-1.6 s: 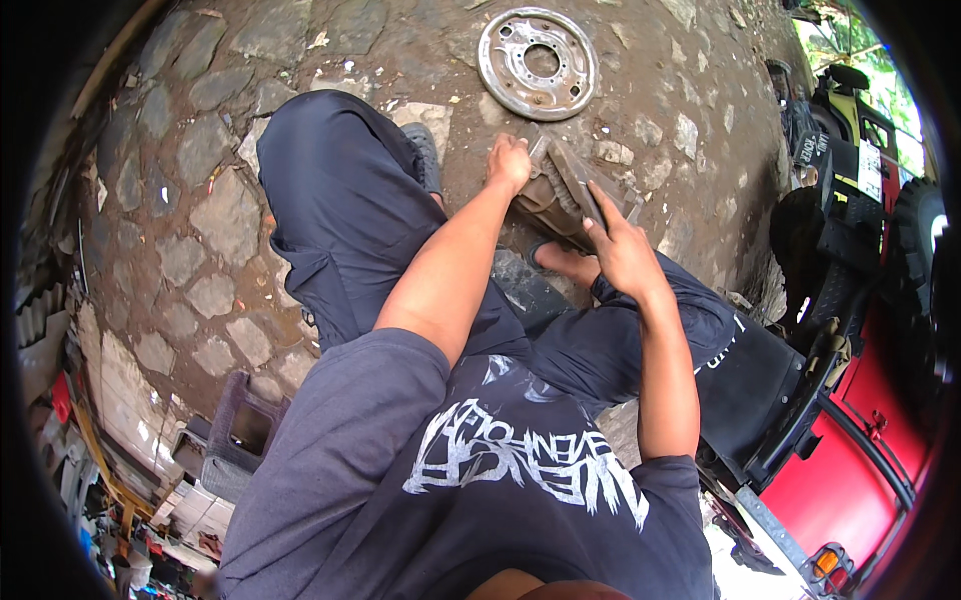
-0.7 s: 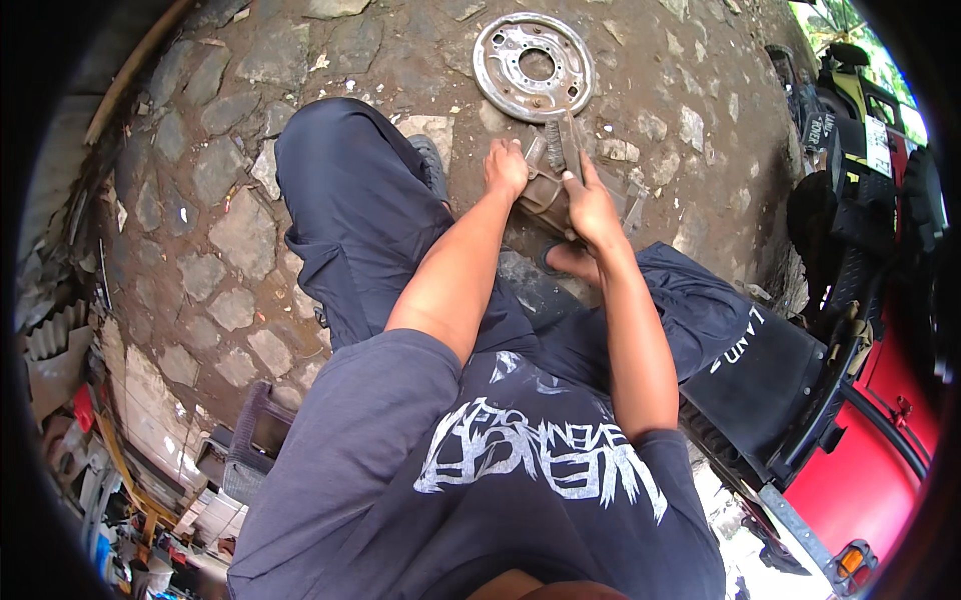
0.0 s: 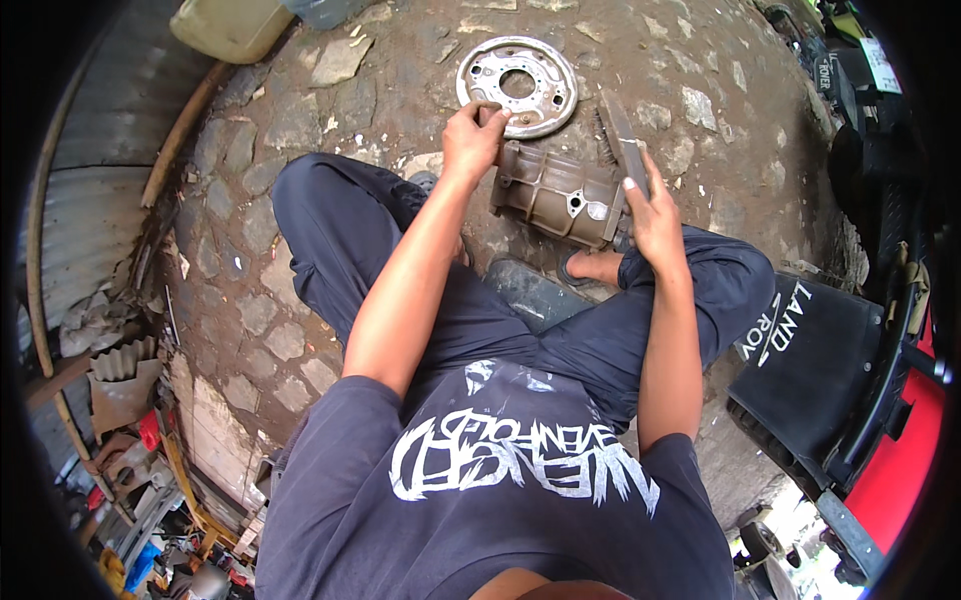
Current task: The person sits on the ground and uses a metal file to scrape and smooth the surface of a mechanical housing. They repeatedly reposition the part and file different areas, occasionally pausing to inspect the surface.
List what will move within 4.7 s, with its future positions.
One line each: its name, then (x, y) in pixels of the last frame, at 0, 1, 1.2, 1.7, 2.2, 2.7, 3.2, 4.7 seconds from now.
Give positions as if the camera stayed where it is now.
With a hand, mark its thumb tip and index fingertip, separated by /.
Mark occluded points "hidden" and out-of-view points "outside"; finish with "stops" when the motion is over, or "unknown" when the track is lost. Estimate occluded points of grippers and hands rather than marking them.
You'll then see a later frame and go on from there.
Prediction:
wooden-handled wire brush: (623, 144) (581, 159) stops
left hand: (499, 111)/(483, 108) (503, 175)/(501, 164) (505, 170)/(505, 159) (494, 170)/(496, 168) (512, 153)/(520, 142) (511, 151)/(515, 136) (506, 162)/(513, 149) (510, 144)/(511, 127)
right hand: (625, 181)/(639, 154) (584, 195)/(599, 171) (581, 195)/(598, 169) stops

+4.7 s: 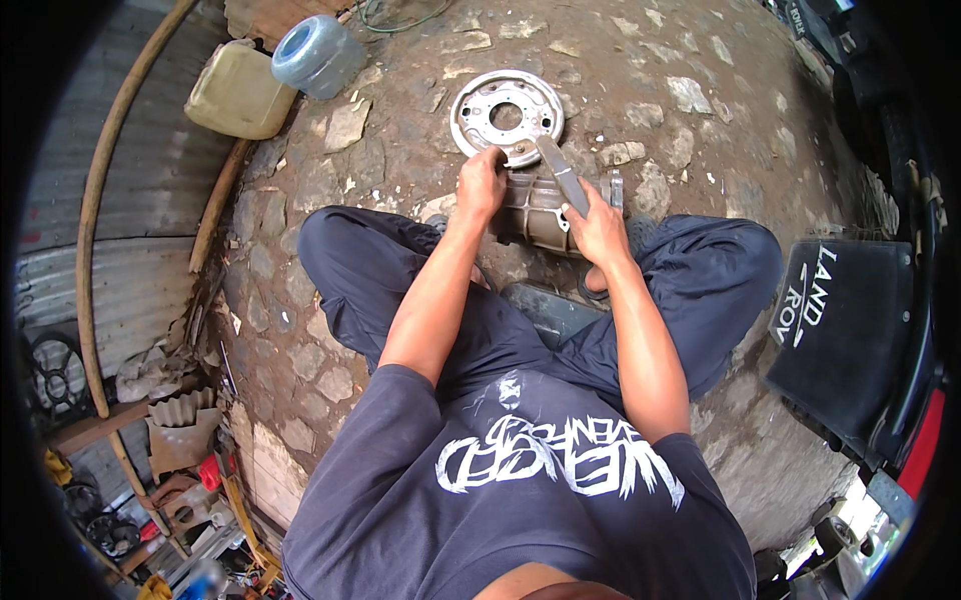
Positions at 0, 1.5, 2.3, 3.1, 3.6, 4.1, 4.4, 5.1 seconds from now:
wooden-handled wire brush: (563, 175) (553, 196) (529, 183) (524, 210) (527, 212) (528, 213) (525, 185) (526, 211)
ribbed metal gearbox housing: (550, 211) (556, 213) (583, 204) (581, 214) (582, 210) (582, 210) (582, 207) (575, 214)
left hand: (504, 175)/(502, 159) (480, 175)/(477, 172) (525, 188)/(528, 202) (517, 203)/(524, 207) stops
right hand: (568, 207)/(586, 178) (567, 224)/(576, 198) (532, 205)/(546, 179) (533, 230)/(541, 197) (533, 241)/(544, 205) (548, 252)/(544, 210) (531, 221)/(536, 185) (538, 240)/(544, 202)

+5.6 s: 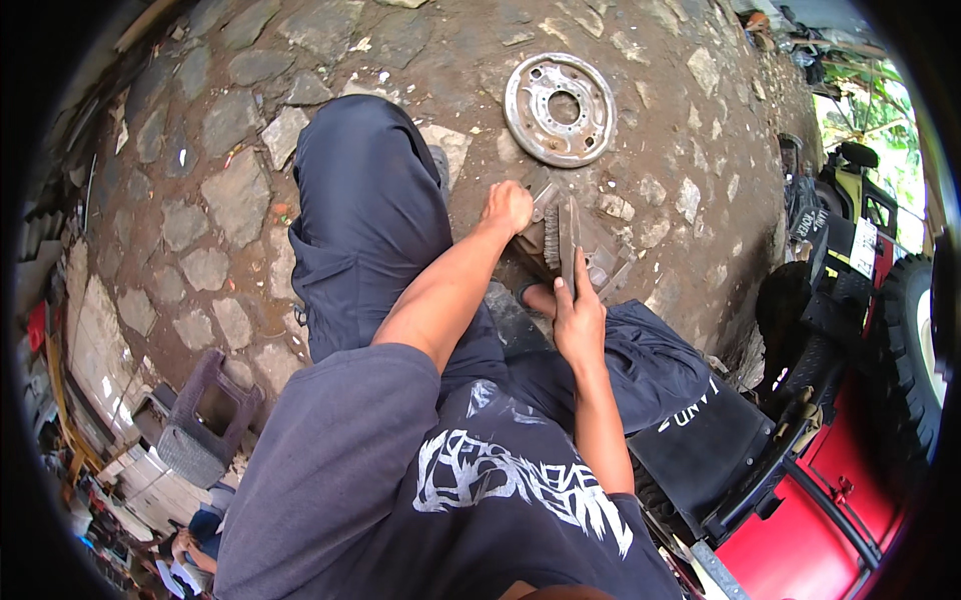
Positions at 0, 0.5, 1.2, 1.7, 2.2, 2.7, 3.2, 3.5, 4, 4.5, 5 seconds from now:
wooden-handled wire brush: (566, 244) (569, 244) (572, 234) (575, 212) (582, 200) (581, 197) (581, 191) (570, 224) (569, 229) (571, 223) (582, 195)
right hand: (564, 275)/(587, 242) (572, 267)/(579, 248) (579, 274)/(592, 232) (556, 245)/(588, 215) (567, 235)/(595, 202) (566, 231)/(594, 201) (566, 218)/(593, 193) (553, 266)/(581, 230) (547, 260)/(582, 229) (564, 257)/(587, 225) (589, 223)/(592, 189)

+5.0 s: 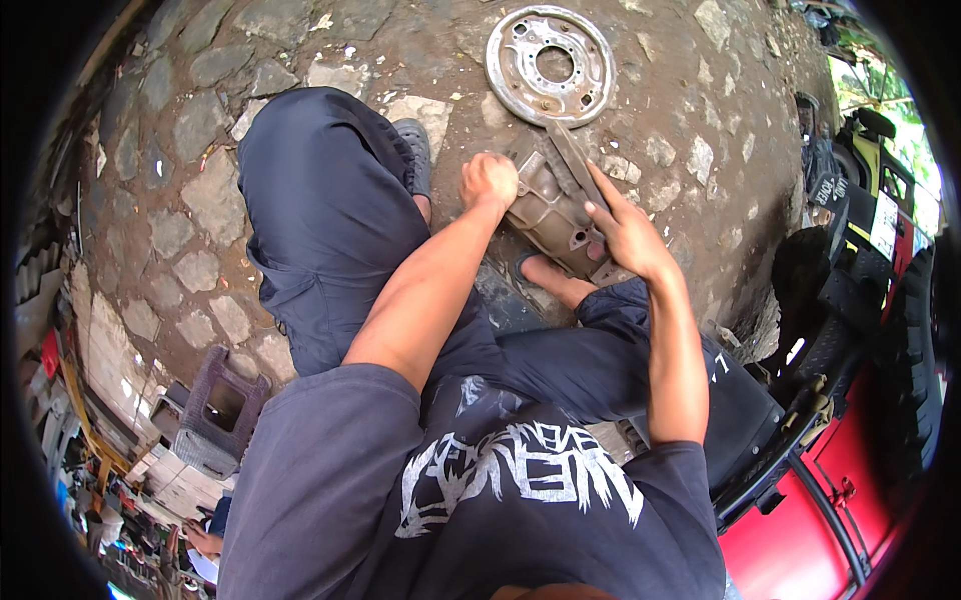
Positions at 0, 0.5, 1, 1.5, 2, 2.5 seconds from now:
wooden-handled wire brush: (578, 167) (552, 139) (559, 140) (563, 139) (569, 151) (576, 152)
right hand: (586, 199)/(590, 159) (566, 172)/(562, 133) (576, 170)/(574, 136) (575, 164)/(574, 128) (579, 176)/(584, 144) (585, 171)/(584, 146)

